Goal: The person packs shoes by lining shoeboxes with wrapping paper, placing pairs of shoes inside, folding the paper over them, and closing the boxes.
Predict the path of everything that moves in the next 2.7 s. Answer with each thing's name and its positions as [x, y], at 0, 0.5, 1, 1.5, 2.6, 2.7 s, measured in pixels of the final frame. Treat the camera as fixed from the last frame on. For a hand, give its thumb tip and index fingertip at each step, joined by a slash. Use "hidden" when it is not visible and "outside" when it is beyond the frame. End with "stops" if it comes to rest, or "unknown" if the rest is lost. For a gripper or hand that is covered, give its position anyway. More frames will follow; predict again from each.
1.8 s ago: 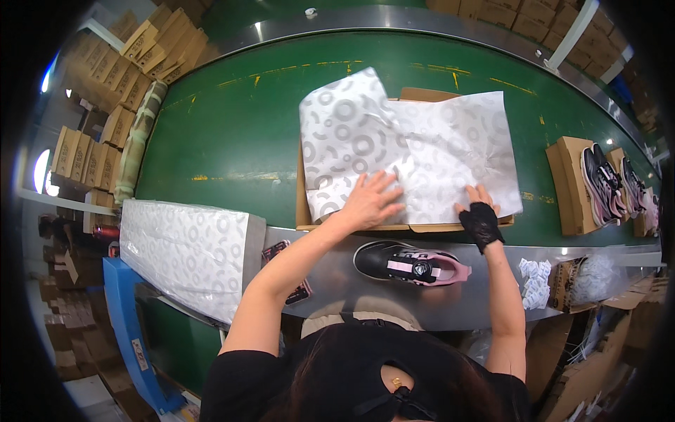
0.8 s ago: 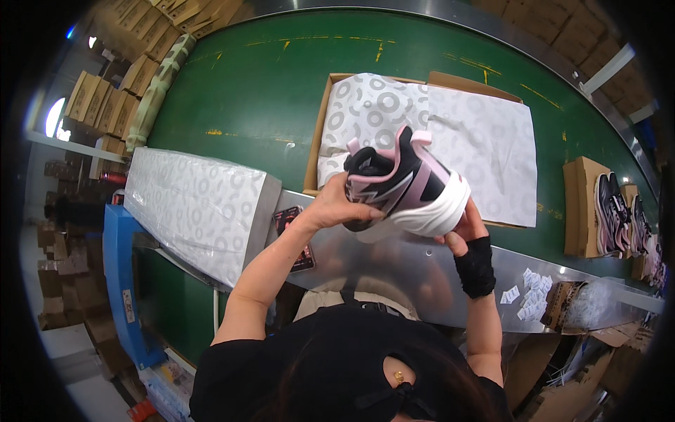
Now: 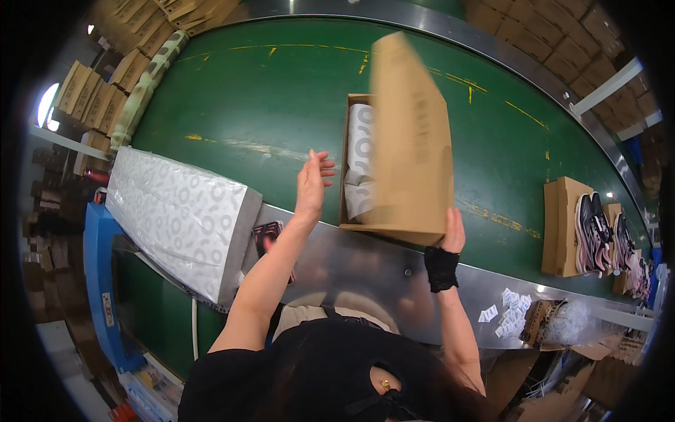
brown cardboard shoebox: [399, 153] [394, 164] [407, 170] [428, 185] [230, 211] [180, 247]
left hand: [324, 155]/[336, 159] [341, 174]/[340, 178] [356, 166]/[350, 178] [376, 192]/[371, 189] [165, 310]/[181, 282] [149, 337]/[158, 305]
right hand: [442, 235]/[450, 212] [432, 234]/[426, 213] [438, 244]/[438, 222] [375, 234]/[384, 217] [434, 260]/[448, 244] [436, 267]/[452, 253]

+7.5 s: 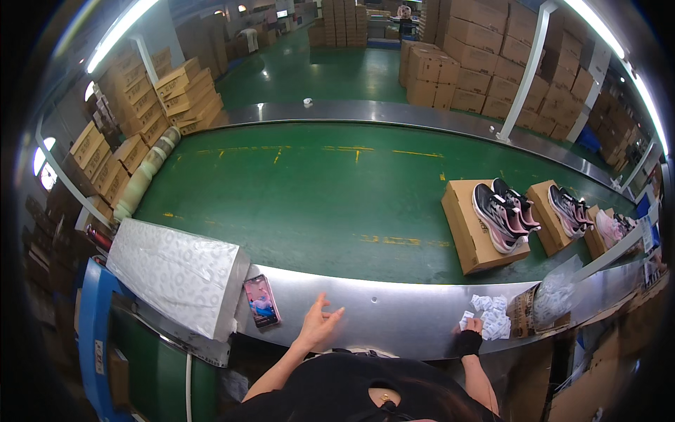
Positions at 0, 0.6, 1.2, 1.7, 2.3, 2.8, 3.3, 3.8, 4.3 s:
brown cardboard shoebox: [477, 229] [477, 229] [477, 229] [477, 229] [477, 229] [477, 229] [465, 219] [452, 226] [438, 226]
black and pink sneaker: [496, 219] [496, 219] [496, 219] [487, 220] [449, 232] [347, 316] [348, 323] stops
black and pink sneaker: [516, 206] [516, 206] [516, 206] [509, 204] [470, 218] [380, 289] [375, 300] [375, 300] [383, 306]
small white desiccant packet: [466, 319] [463, 313] [373, 318] [348, 313] [336, 314] [365, 262] [405, 252] [418, 265] [418, 265]
left hand: [341, 312]/[323, 293] [360, 316]/[349, 295] [371, 313]/[378, 320] [347, 310]/[351, 308] [333, 312]/[339, 307] [365, 263]/[366, 254] [407, 254]/[406, 251] [401, 259]/[400, 245] [365, 281]/[352, 270]
right hand: [464, 325]/[470, 320] [464, 318]/[468, 315] [386, 323]/[388, 312] [499, 245]/[505, 225] [470, 222]/[483, 231] [375, 337]/[388, 326] [457, 270]/[471, 245] [509, 270]/[499, 271] [415, 263]/[413, 249]

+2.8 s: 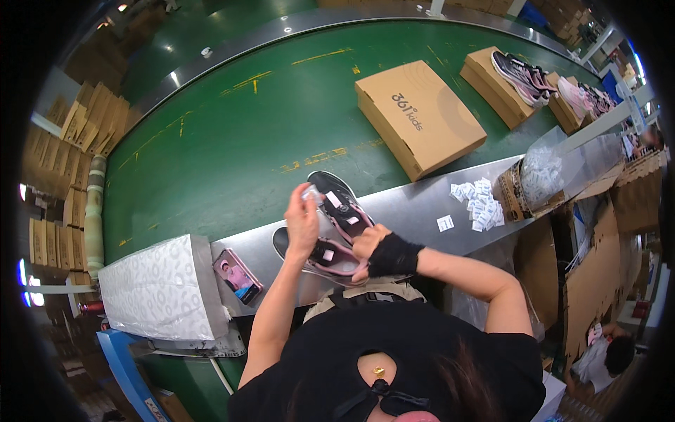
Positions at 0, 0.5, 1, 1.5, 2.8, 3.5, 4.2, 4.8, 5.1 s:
brown cardboard shoebox: [420, 118] [411, 105] [396, 117] [379, 123] [316, 158] [288, 153] stops
black and pink sneaker: [320, 256] [324, 263] [324, 263] [324, 263] [324, 263] [324, 263] [316, 262] [292, 154] hidden
black and pink sneaker: [344, 211] [345, 223] [345, 223] [355, 227] [339, 233] stops
small white desiccant packet: [311, 194] [352, 164] [374, 171] [374, 171] [374, 171] [374, 171] [374, 171] hidden hidden
patterned white wrapping paper sheet: hidden hidden hidden hidden [122, 272] [294, 137] [338, 128] [313, 129] [303, 144]
left hand: [311, 194]/[310, 183] [355, 166]/[353, 162] [352, 172]/[346, 156] [324, 210]/[307, 203] [98, 282]/[96, 271] [284, 199]/[265, 175] [257, 178]/[260, 179] [232, 198]/[229, 197] [269, 179]/[265, 161]
right hand: [356, 269]/[366, 251] [420, 163]/[426, 131] [479, 148]/[468, 150] [371, 168]/[363, 154] [298, 215]/[284, 201] [453, 101]/[454, 104] [360, 279]/[360, 273] [295, 170]/[306, 172] [306, 191]/[309, 173]

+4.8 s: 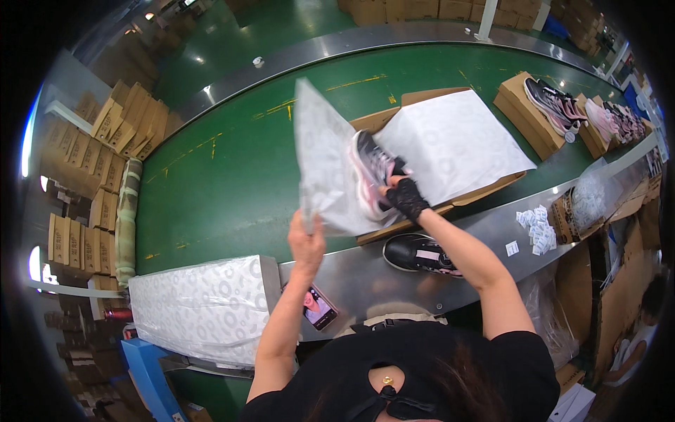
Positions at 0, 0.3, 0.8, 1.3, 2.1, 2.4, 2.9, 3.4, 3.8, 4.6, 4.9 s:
brown cardboard shoebox: [438, 169] [438, 169] [438, 169] [438, 169] [399, 155] [352, 179] [321, 186] [186, 341] outside stops
black and pink sneaker: [422, 255] [422, 255] [423, 257] [361, 218] [377, 176] hidden hidden hidden hidden hidden hidden
patterned white wrapping paper sheet: [411, 153] [391, 165] [380, 176] [355, 171] [355, 171] hidden hidden hidden hidden hidden hidden
left hand: [321, 217]/[315, 216] [361, 199]/[353, 180] [371, 209]/[350, 181] [361, 248]/[333, 211] [349, 191]/[356, 191] [317, 208]/[320, 208] [282, 203]/[305, 202] [199, 385]/[199, 367] [196, 355]/[205, 329] outside [458, 357]/[467, 328]
right hand: [380, 191]/[390, 194] [390, 213]/[393, 195] [454, 274]/[452, 243] [417, 233]/[413, 213] [441, 205]/[440, 202] [417, 221]/[396, 207] [400, 179]/[371, 151] [394, 265]/[387, 242] [397, 288]/[377, 275] [583, 409]/[558, 418] [518, 163]/[511, 159]

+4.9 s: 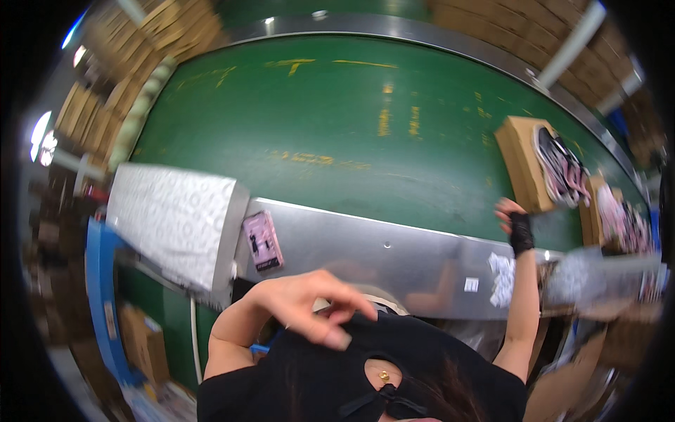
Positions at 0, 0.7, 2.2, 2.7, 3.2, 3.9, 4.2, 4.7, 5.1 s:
brown cardboard shoebox: [529, 165] [490, 174] [421, 168] [414, 160] [423, 172] [419, 171] [421, 171] [420, 174] [393, 150]
black and pink sneaker: [552, 166] [514, 176] [339, 264] [346, 267] stops
black and pink sneaker: [572, 169] [537, 172] [371, 237] [376, 241] stops
small white desiccant packet: hidden hidden hidden hidden [468, 279] [389, 184] [356, 165] [356, 165] hidden
patterned white wrapping paper sheet: hidden hidden hidden hidden hidden [176, 218] [179, 222] [175, 210] [318, 143]
left hand: [344, 342]/[369, 320] [353, 277]/[358, 277] [375, 235]/[370, 225] [390, 215]/[374, 187] [377, 209]/[365, 197] [207, 228]/[192, 222] [186, 225]/[186, 224] [127, 180]/[136, 169] [445, 103]/[423, 92]
right hand: [509, 206]/[505, 200] [499, 201]/[490, 206] [387, 284]/[384, 272] [421, 211]/[430, 178] [464, 275]/[476, 266] [403, 208]/[409, 188] [386, 215]/[390, 199] [376, 218]/[378, 196] [429, 163]/[428, 131]

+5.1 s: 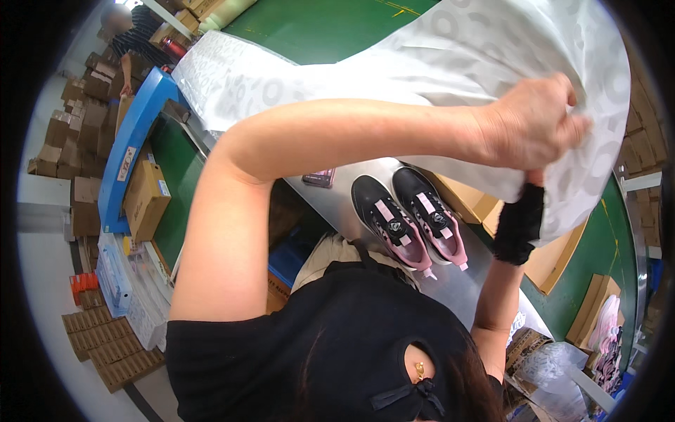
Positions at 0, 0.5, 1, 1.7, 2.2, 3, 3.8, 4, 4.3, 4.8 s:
brown cardboard shoebox: [517, 227] [517, 227] [517, 227] [517, 227] [517, 227] [517, 227] [517, 227] [514, 140] [467, 101] [460, 97]
black and pink sneaker: [390, 224] [390, 224] [390, 224] [520, 154] hidden hidden hidden hidden hidden hidden
black and pink sneaker: [429, 216] [429, 216] [429, 216] [429, 216] [429, 216] [437, 197] [470, 151] [491, 154] hidden hidden
patterned white wrapping paper sheet: [454, 90] [486, 156] [520, 184] [510, 140] [514, 138] [506, 116] [506, 116] [506, 116] hidden hidden
left hand: [583, 131]/[564, 110] [441, 147]/[448, 120] [418, 126]/[410, 138] [408, 95]/[405, 87] [473, 140]/[476, 129] [411, 201]/[424, 170] [473, 152]/[458, 162] [473, 145]/[471, 147] [440, 130]/[433, 135] [436, 117]/[444, 134]
right hand: [536, 173]/[545, 146] [575, 292]/[568, 293] [490, 287]/[505, 285] [513, 183]/[511, 190] [485, 199]/[498, 188] [463, 225]/[461, 214] [482, 226]/[478, 221] [513, 225]/[511, 223] [485, 218]/[492, 187] [508, 200]/[515, 164]

